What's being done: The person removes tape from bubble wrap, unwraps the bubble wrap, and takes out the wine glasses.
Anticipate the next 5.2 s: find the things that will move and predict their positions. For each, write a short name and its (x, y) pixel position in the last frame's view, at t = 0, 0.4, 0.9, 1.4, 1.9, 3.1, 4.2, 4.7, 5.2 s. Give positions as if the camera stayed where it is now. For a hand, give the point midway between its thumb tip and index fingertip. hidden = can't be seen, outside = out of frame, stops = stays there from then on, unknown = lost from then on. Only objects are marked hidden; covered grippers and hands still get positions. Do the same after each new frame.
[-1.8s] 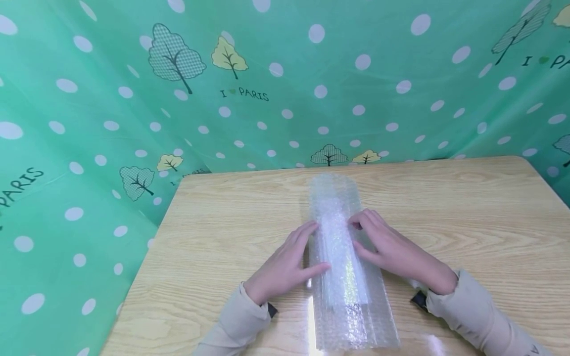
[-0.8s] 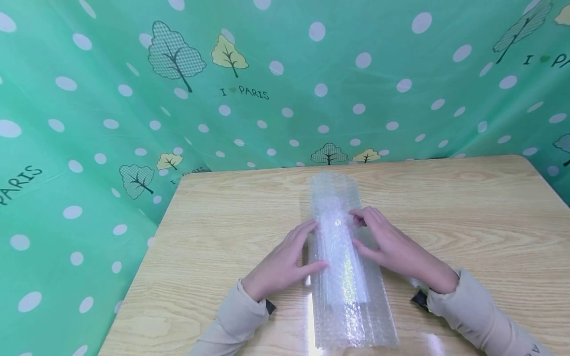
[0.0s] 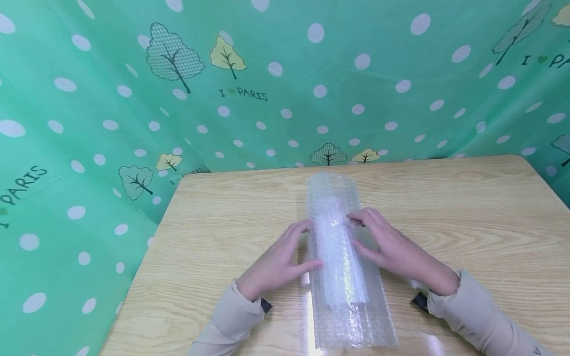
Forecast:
right hand: (349, 231) (348, 233) (345, 239) (344, 242) (343, 251) (356, 245) (375, 236) (385, 231) (388, 230)

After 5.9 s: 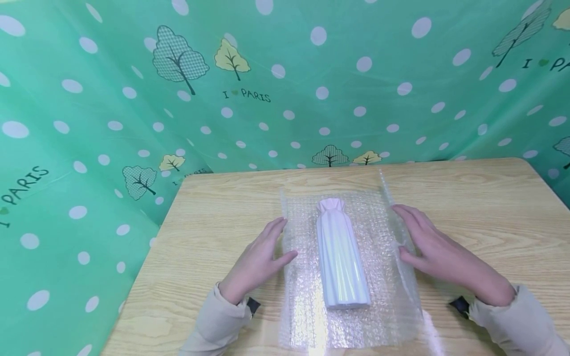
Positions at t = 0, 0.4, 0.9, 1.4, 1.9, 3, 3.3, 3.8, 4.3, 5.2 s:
left hand: (289, 237) (286, 237) (283, 239) (280, 239) (276, 237) (265, 239) (264, 240) (263, 240) (262, 241) (270, 234)
right hand: (395, 227) (396, 228) (399, 230) (402, 232) (404, 233) (417, 238) (422, 240) (429, 242) (435, 244) (422, 220)

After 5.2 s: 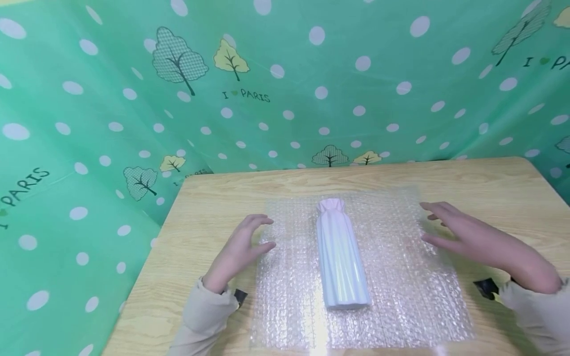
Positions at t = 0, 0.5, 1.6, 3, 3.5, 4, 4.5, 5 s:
left hand: (270, 234) (283, 229) (299, 228) (325, 242) stops
right hand: (422, 220) (394, 209) (363, 221) (345, 233) stops

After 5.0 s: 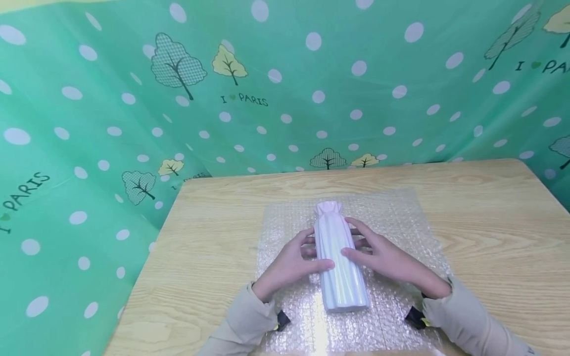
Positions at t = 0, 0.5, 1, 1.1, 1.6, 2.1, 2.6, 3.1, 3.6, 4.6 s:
white ribbed vase: (338, 257) (339, 254) (339, 249) (339, 247) (339, 243) (339, 242) (339, 238) (339, 233) (340, 228) (338, 222)
left hand: (324, 245) (325, 241) (323, 234) stops
right hand: (342, 236) (343, 231) (344, 225) (344, 225) (347, 223) (349, 223) (351, 222) (351, 224) (352, 223) (351, 229)

